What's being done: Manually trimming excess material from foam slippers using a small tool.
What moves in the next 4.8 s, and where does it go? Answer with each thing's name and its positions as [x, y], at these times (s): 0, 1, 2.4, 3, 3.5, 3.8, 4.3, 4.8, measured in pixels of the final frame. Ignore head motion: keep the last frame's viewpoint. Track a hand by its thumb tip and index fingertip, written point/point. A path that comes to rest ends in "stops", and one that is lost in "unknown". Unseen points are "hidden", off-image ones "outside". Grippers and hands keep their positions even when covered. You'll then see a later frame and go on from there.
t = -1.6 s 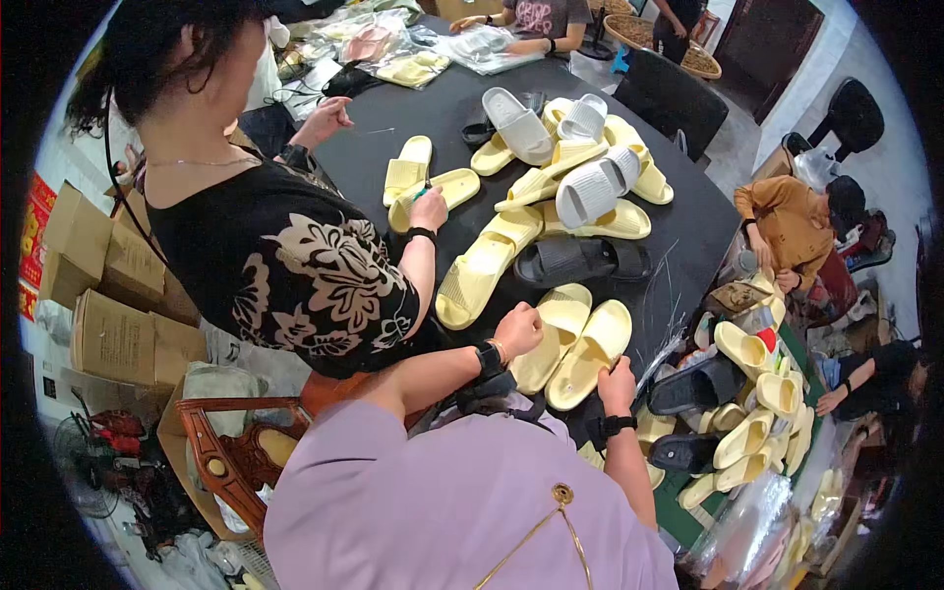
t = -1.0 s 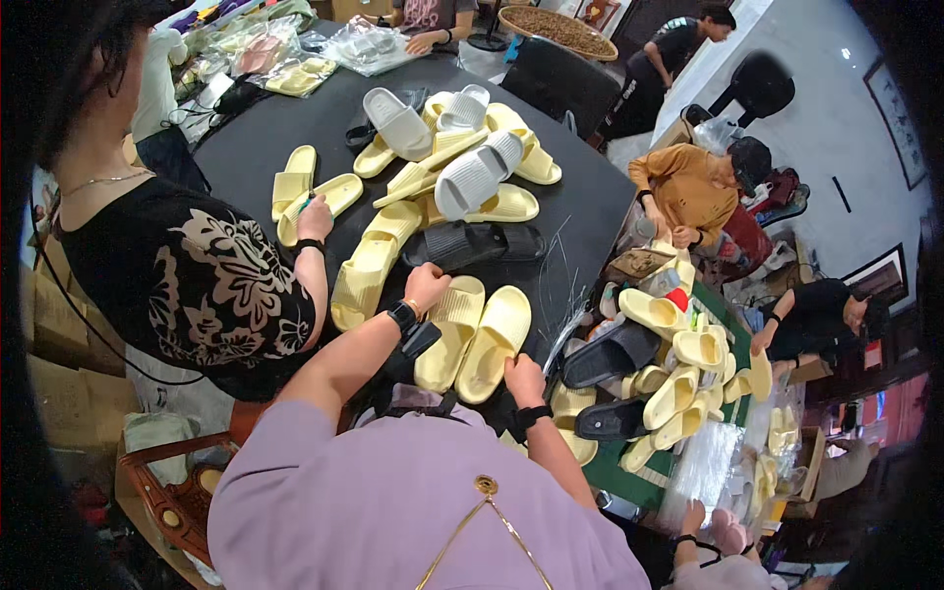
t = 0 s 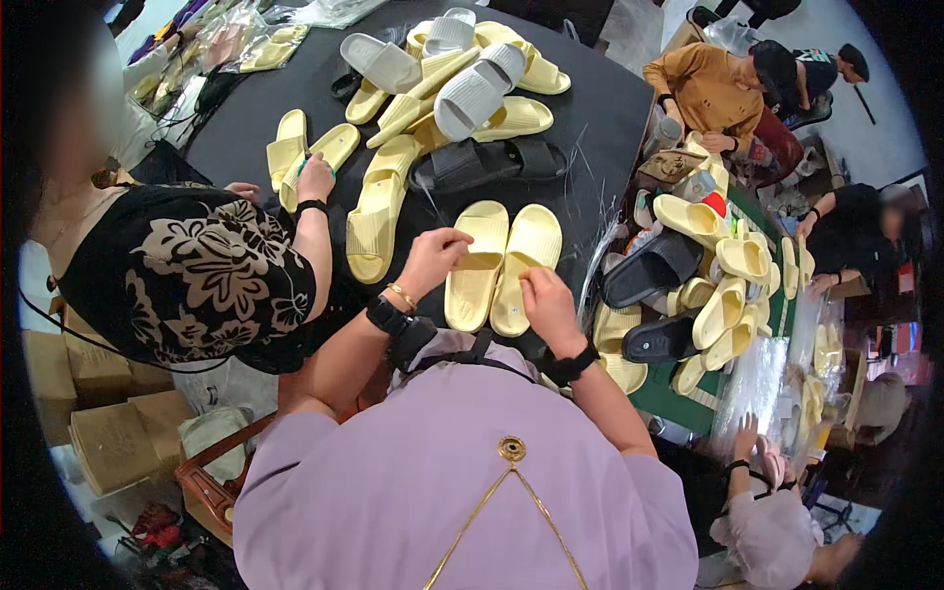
thin clear plastic tie: [497, 255] [490, 312] [509, 278] [511, 235] [512, 217] [520, 218] stops
left hand: [463, 245]/[468, 243] [460, 331]/[453, 333] [481, 284]/[483, 277] [467, 208]/[457, 204] [474, 204]/[474, 202] [514, 224]/[515, 222] stops
right hand: [525, 283]/[527, 278] [522, 299]/[523, 300] [540, 281]/[534, 271] [563, 228]/[568, 230] [552, 208]/[553, 208] [525, 211]/[524, 212] stops

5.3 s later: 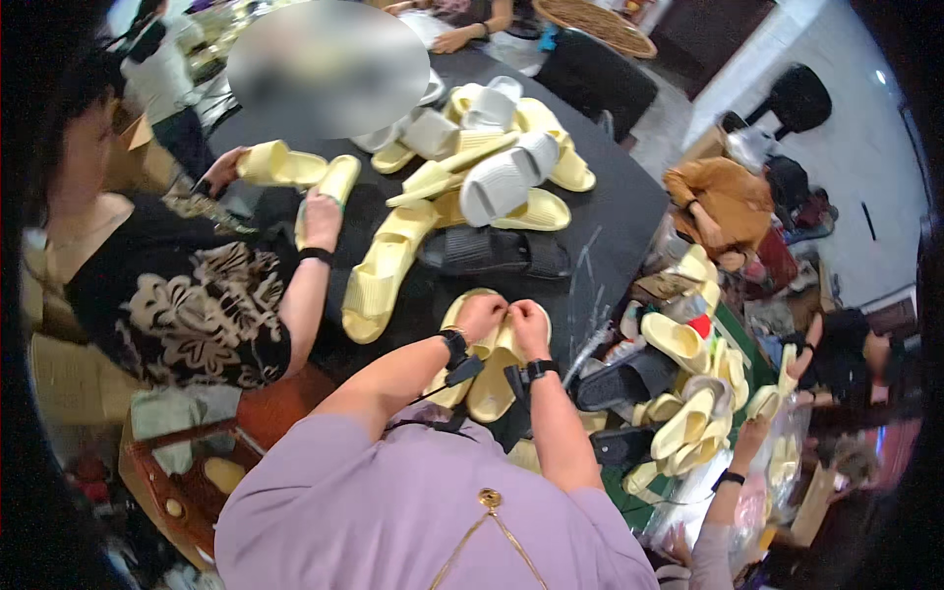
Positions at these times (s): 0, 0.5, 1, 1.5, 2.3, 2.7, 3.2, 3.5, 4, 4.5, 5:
left hand: [504, 310]/[504, 309] [502, 313]/[502, 310] [504, 316]/[504, 313] [512, 316]/[511, 315] [512, 317]/[511, 316] [510, 314]/[509, 315] [510, 313]/[511, 313] [515, 317]/[513, 316] [515, 323]/[513, 321] [451, 269]/[453, 275] [421, 242]/[432, 247]
right hand: [513, 307]/[512, 308] [511, 315]/[511, 314] [512, 316]/[513, 316] [521, 319]/[519, 319] [519, 317]/[518, 319] [519, 316]/[517, 315] [521, 313]/[518, 315] [529, 315]/[527, 316] [525, 319]/[526, 320] [504, 377]/[506, 385] [478, 356]/[484, 366]

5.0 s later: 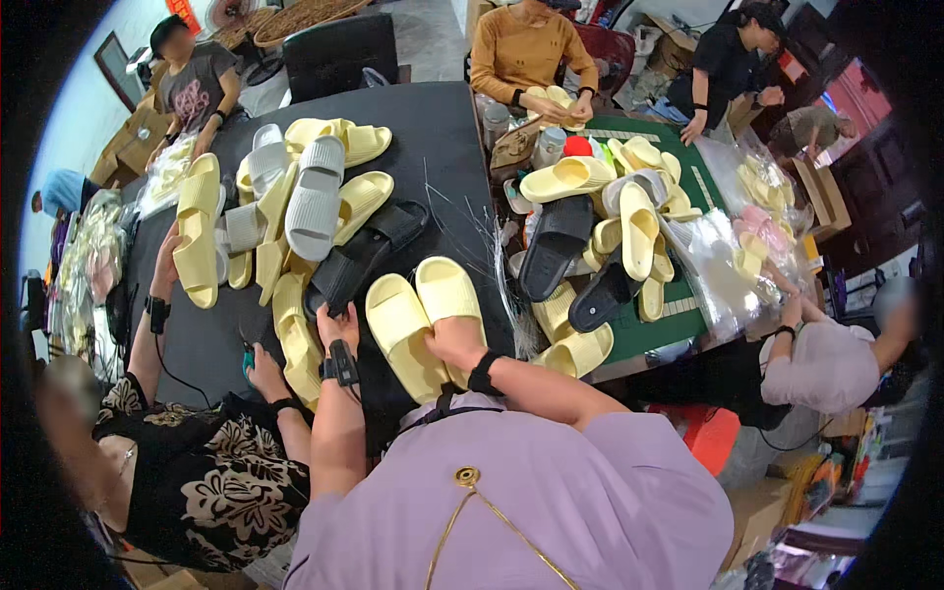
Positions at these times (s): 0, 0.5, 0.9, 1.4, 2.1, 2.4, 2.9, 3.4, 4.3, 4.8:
yellow foam slipper: [406, 336] [552, 174] [530, 167] stops
yellow foam slipper: [451, 314] [581, 212] [546, 213] stops
black foam slipper: [354, 267] [378, 294] [375, 316] [366, 287] [368, 292] [390, 328] [401, 341] [394, 344] [372, 307] [372, 307]
black foam slipper: [394, 230] [432, 262] [448, 295] [450, 256] [439, 286] [441, 290] [422, 295] [405, 299] [415, 319] [415, 319]
left hand: [321, 300]/[333, 295] [337, 332]/[349, 329] [320, 342]/[334, 337] [381, 333]/[397, 334] [390, 320]/[390, 293] [414, 327]/[414, 289] [420, 335]/[414, 311] [405, 325]/[395, 313] [382, 304]/[391, 299] [417, 323]/[413, 318]
right hand: [430, 336]/[442, 337] [569, 210]/[576, 217] [492, 269]/[489, 266] [474, 303]/[480, 301] [476, 321]/[480, 325] [480, 315]/[485, 319] [473, 264]/[470, 252] [505, 208]/[497, 215] [595, 227]/[587, 237] [603, 414]/[605, 413]

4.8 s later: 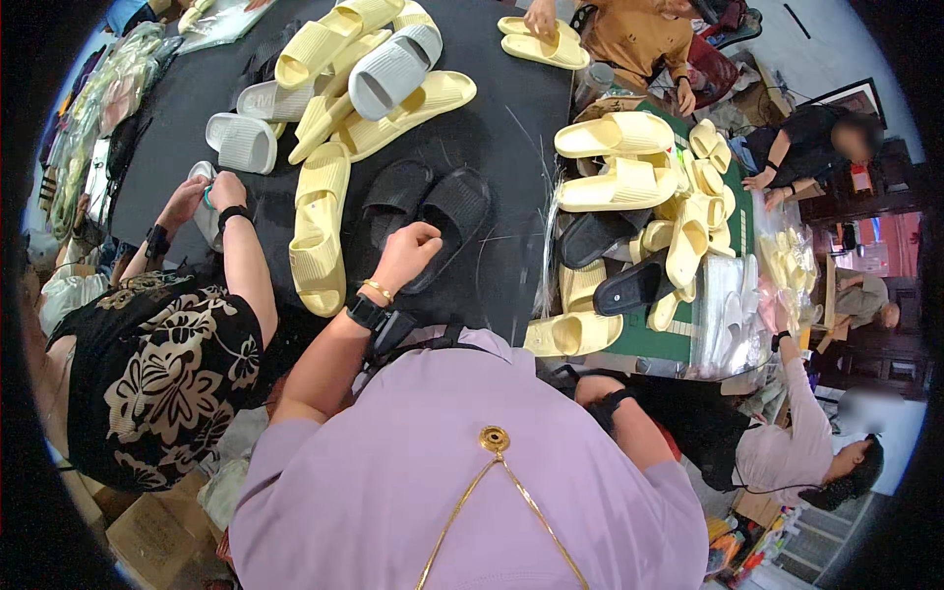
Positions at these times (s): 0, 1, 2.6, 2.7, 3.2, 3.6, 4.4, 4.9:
black foam slipper: [392, 209] [386, 213] [407, 242] stops
thin clear plastic tie: hidden hidden hidden hidden hidden [572, 218] [626, 233] [453, 211]
left hand: [436, 242]/[432, 235] [401, 242]/[391, 223] [284, 179]/[168, 154] [275, 152]/[181, 128] [204, 109]/[126, 86] [510, 168]/[518, 126] [551, 253]/[566, 223] [428, 207]/[440, 208]
right hand: [578, 408]/[580, 408] [509, 245]/[512, 248] [605, 224]/[597, 230] [599, 229]/[593, 235] [594, 239]/[589, 244] [589, 233]/[581, 237] [677, 252]/[668, 244] [481, 221]/[471, 213]

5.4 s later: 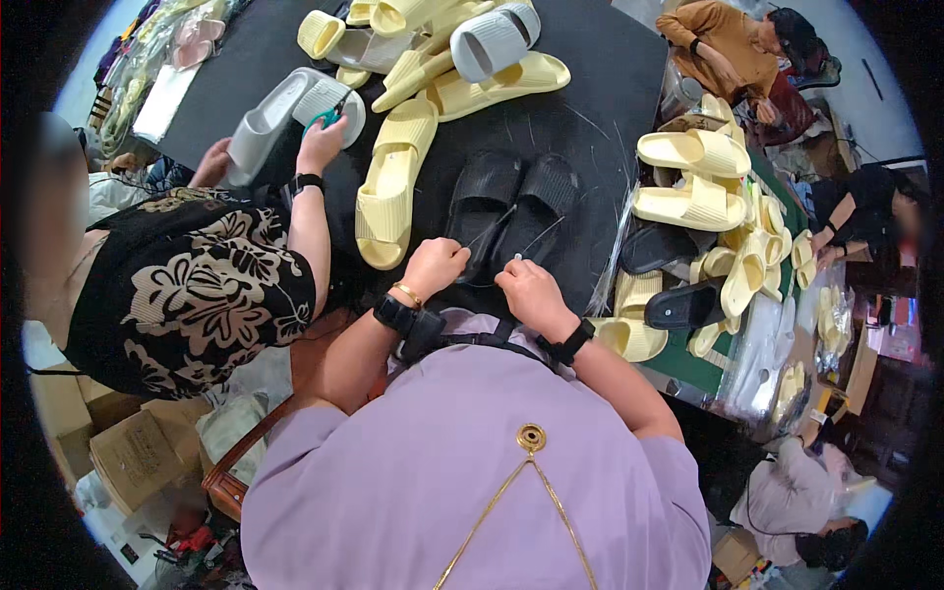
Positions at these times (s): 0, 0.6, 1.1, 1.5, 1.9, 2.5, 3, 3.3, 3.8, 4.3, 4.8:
thin clear plastic tie: [501, 236] [500, 211] [500, 226] [490, 229] [499, 215] hidden hidden hidden hidden hidden hidden
left hand: [467, 248]/[458, 260] [473, 204]/[466, 217] [466, 222]/[464, 236] [454, 240]/[457, 254] [470, 222]/[466, 238] [472, 208]/[459, 188] [480, 164]/[466, 170] [478, 164]/[468, 164] [477, 166]/[464, 164] [476, 163]/[468, 162] [506, 150]/[501, 146]
right hand: [508, 287]/[506, 286] [530, 234]/[528, 230] [532, 233]/[531, 220] [527, 244]/[527, 233] [530, 241]/[529, 225] [527, 235]/[531, 209] [532, 233]/[535, 208] [538, 236]/[537, 212] [585, 180]/[584, 176] [532, 235]/[540, 227] [535, 231]/[539, 222]

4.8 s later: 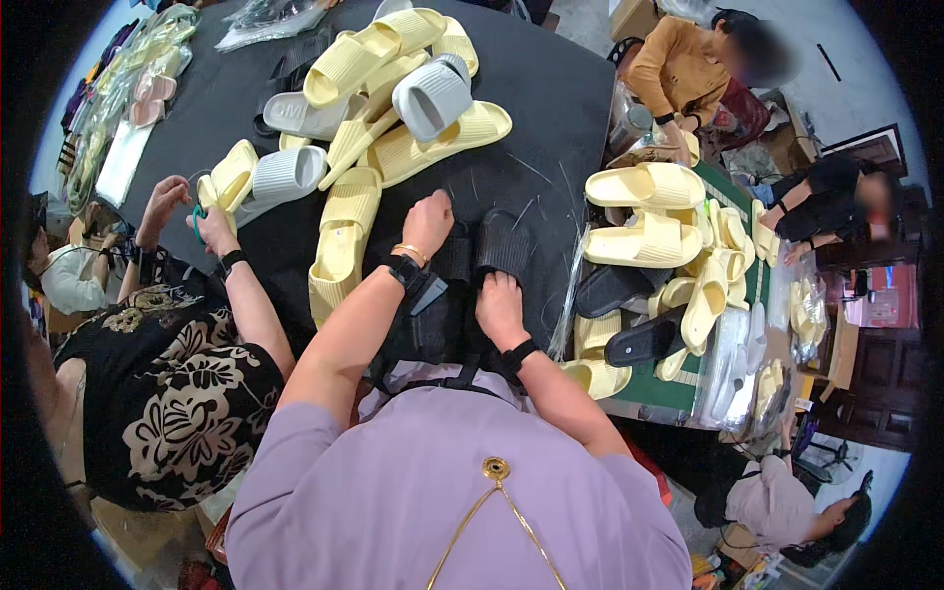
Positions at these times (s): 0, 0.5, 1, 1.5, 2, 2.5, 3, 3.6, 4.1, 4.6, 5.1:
left hand: [447, 210]/[441, 206] [498, 217]/[510, 214] [480, 213]/[478, 215] [475, 256]/[474, 253] [479, 240]/[479, 237] [479, 246]/[480, 243] [466, 246]/[462, 241] stops
right hand: [485, 290]/[488, 279] [482, 293]/[486, 284] [479, 296]/[485, 284] [503, 295]/[504, 292] [496, 245]/[496, 230] [494, 240]/[492, 242] [489, 248]/[488, 245] [483, 249]/[482, 245] stops

